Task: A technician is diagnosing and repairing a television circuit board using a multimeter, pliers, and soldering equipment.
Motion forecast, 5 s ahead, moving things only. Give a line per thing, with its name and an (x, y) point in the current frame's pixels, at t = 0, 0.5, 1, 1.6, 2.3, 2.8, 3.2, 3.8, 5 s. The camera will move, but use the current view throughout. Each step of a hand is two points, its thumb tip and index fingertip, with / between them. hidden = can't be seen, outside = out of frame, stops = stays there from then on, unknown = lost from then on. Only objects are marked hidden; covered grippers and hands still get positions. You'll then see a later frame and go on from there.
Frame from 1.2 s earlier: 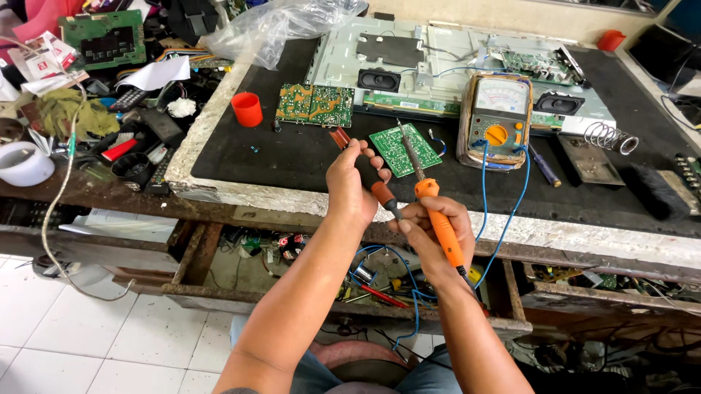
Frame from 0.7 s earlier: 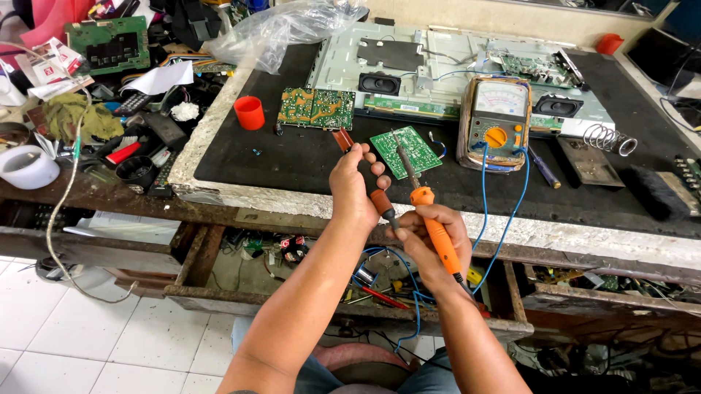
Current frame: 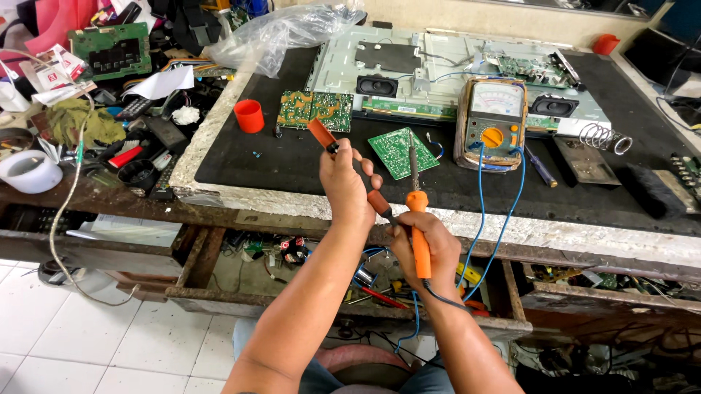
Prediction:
red and black desoldering pump: (355, 172) (360, 171) (365, 177) (358, 171) (362, 176) (375, 185) (365, 184) (347, 126) (364, 134)
orange soldering iron: (417, 214) (432, 213) (431, 210) (431, 210) (432, 212) (427, 223) (435, 218) (489, 220) (452, 225)
left hand: (345, 146)/(350, 147) (352, 142)/(357, 143) (354, 147)/(361, 150) (344, 145)/(351, 144) (350, 151)/(361, 152) (364, 156)/(377, 156) (352, 158)/(362, 159) (355, 109)/(352, 111) (384, 135)/(382, 134)
right hand: (398, 230)/(402, 218) (411, 228)/(419, 213) (405, 229)/(425, 209) (403, 225)/(421, 214) (400, 228)/(420, 210) (411, 235)/(424, 235) (393, 237)/(424, 221) (494, 241)/(490, 211) (447, 230)/(459, 225)

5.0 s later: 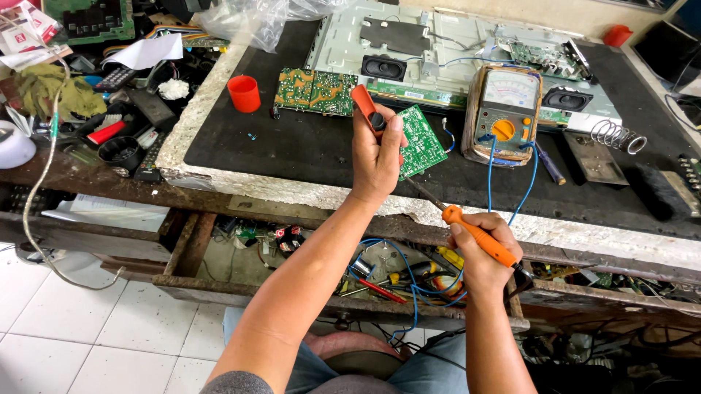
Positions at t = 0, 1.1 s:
left hand: (397, 122)/(395, 121) (393, 118)/(393, 101)
right hand: (454, 225)/(467, 221) (443, 223)/(451, 216)

